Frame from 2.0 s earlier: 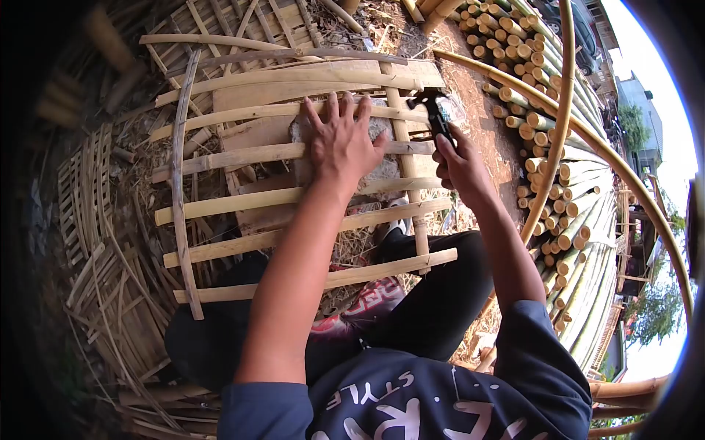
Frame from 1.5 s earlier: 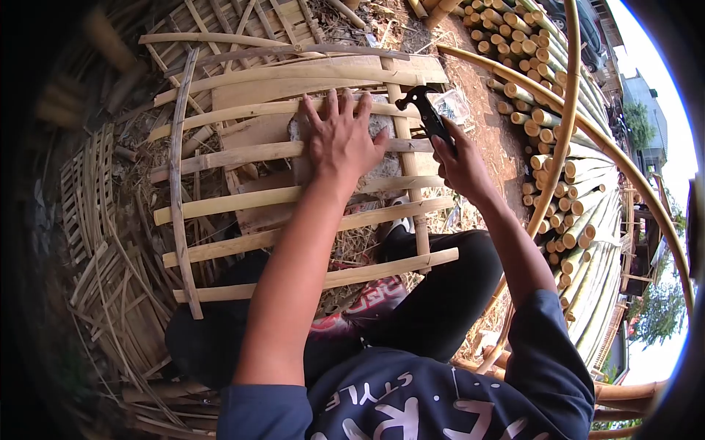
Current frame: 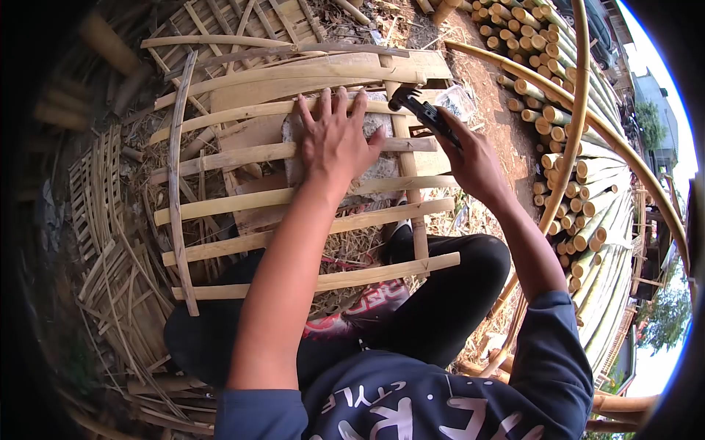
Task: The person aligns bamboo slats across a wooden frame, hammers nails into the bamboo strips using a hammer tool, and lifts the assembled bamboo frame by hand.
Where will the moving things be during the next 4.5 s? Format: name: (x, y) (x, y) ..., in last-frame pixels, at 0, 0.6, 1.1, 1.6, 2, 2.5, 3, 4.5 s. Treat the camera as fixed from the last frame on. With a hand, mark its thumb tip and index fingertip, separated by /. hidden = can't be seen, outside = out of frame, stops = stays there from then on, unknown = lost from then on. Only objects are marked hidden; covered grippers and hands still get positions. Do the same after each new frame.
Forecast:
black claw hammer: (425, 113) (508, 119) (468, 127) (456, 130) (457, 132) (472, 151) (445, 183) (423, 172)
slatted bamboo frame: (300, 178) (312, 174) (312, 168) (321, 167) (318, 177) (321, 187) (291, 265) (282, 237)
left hand: (379, 125)/(361, 90) (378, 129)/(363, 90) (382, 129)/(363, 92) (283, 162)/(266, 163) (283, 190)/(266, 204) (282, 201)/(255, 220) (262, 295)/(242, 307) (342, 152)/(308, 105)
right hand: (440, 137)/(440, 107) (492, 132)/(488, 141) (460, 142)/(459, 142) (450, 147)/(459, 148) (451, 151)/(459, 149) (464, 169)/(468, 165) (439, 208)/(447, 203) (422, 198)/(435, 196)

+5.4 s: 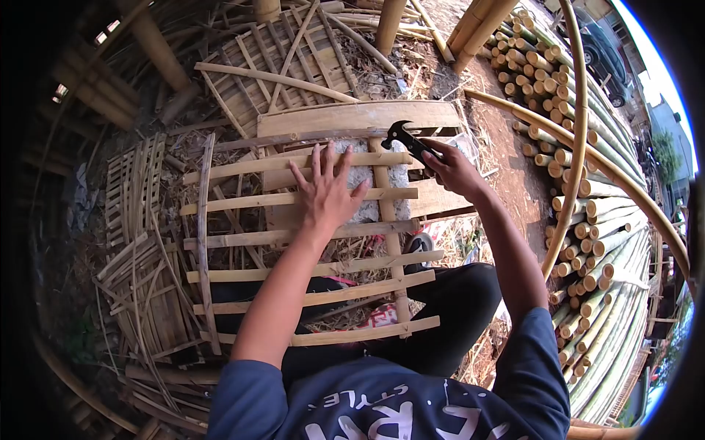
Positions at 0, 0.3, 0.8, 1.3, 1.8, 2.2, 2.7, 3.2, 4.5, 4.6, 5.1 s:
black claw hammer: (412, 143) (409, 146) (410, 163) (408, 167) (409, 162) (432, 117) (407, 141) (403, 153) (407, 166) (437, 146) (459, 141)
right hand: (421, 155)/(419, 143) (420, 156)/(415, 149) (416, 173)/(412, 176) (410, 178)/(411, 185) (413, 174)/(409, 174) (442, 124)/(432, 122) (421, 142)/(415, 135) (411, 165)/(407, 148) (409, 182)/(413, 167) (430, 170)/(430, 158) (444, 166)/(456, 151)

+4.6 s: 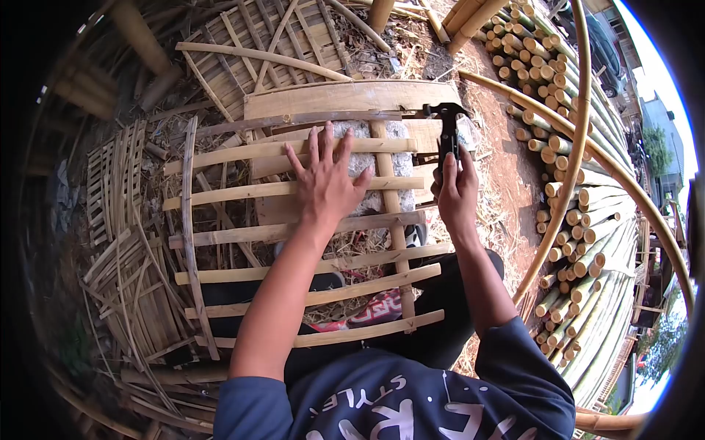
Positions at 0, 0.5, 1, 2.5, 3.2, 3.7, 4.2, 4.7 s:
black claw hammer: (448, 132) (473, 129) (460, 132) (429, 152) (417, 153) (408, 145) (402, 148) (407, 144)
right hand: (441, 158)/(440, 144) (457, 155)/(468, 139) (450, 163)/(458, 147) (434, 179)/(442, 148) (433, 165)/(431, 147) (427, 157)/(424, 138) (418, 160)/(416, 144) (422, 157)/(422, 140)

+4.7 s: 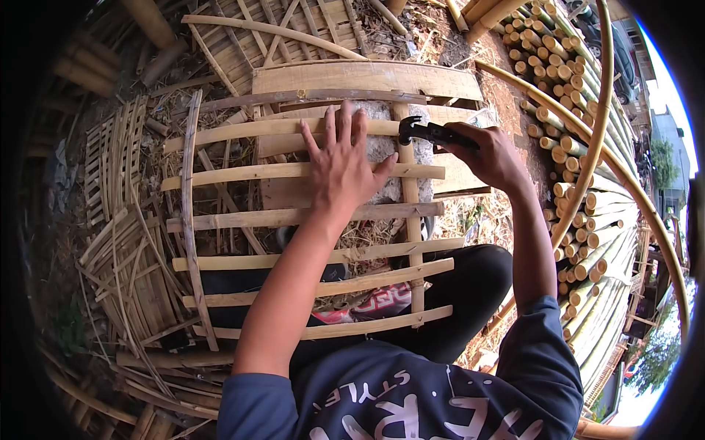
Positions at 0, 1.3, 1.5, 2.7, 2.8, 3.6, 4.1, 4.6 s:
black claw hammer: (432, 132) (436, 127) (432, 129) (431, 127) (430, 127) (445, 132) (454, 128) (483, 136)
slatted bamboo frame: (302, 217) (302, 217) (302, 217) (304, 217) (305, 217) (304, 218) (307, 219) (316, 223)
right hand: (448, 147)/(448, 129) (451, 144)/(451, 123) (450, 145)/(447, 125) (445, 143)/(447, 125) (443, 142)/(445, 124) (447, 152)/(455, 129) (454, 153)/(466, 129) (484, 155)/(491, 139)

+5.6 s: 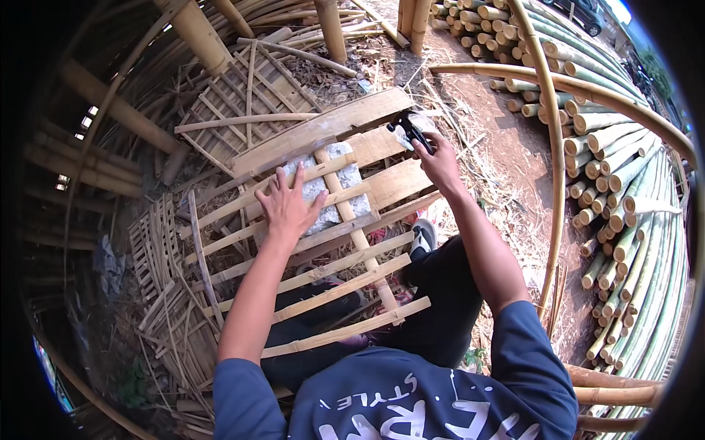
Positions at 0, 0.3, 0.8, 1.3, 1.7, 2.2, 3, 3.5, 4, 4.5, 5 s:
black claw hammer: (411, 131) (411, 131) (426, 143) (392, 143) (338, 129) (344, 160) (346, 159) (348, 169) (356, 170) (346, 130) (339, 137)
left hand: (322, 193)/(299, 164) (323, 198)/(298, 171) (328, 205)/(303, 175) (297, 152)/(290, 146) (298, 152)/(296, 155) (295, 153)/(296, 159) stops
right hand: (413, 142)/(420, 136) (413, 144)/(420, 137) (429, 153)/(434, 148) (396, 154)/(401, 147) (346, 137)/(353, 129) (363, 159)/(352, 144) (368, 149)/(351, 140) (358, 148)/(343, 138) (369, 159)/(357, 147) (355, 130)/(356, 134) (350, 137)/(350, 134)

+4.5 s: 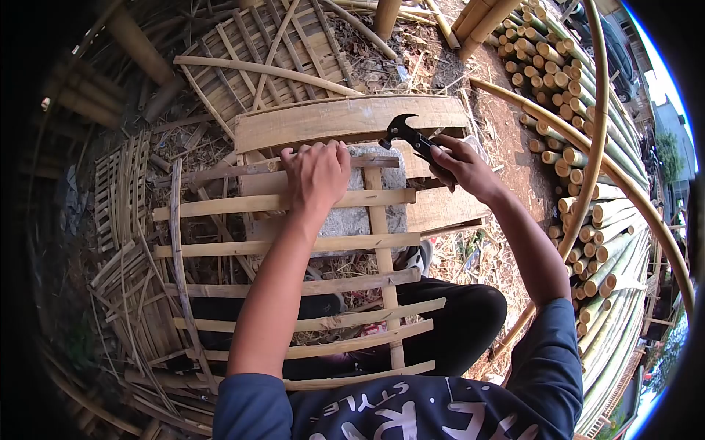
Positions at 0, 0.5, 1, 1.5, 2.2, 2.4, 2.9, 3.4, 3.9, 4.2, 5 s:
black claw hammer: (415, 141) (404, 147) (429, 109) (435, 103) (444, 111) (409, 141) (411, 144) (421, 137) (475, 104) (452, 129) (427, 138)
right hand: (430, 149)/(421, 149) (423, 156)/(416, 147) (432, 128)/(419, 127) (440, 115)/(425, 115) (447, 123)/(435, 112) (426, 150)/(414, 139) (427, 154)/(416, 139) (436, 149)/(424, 124) (480, 120)/(472, 103) (455, 145)/(454, 125) (438, 150)/(431, 132)

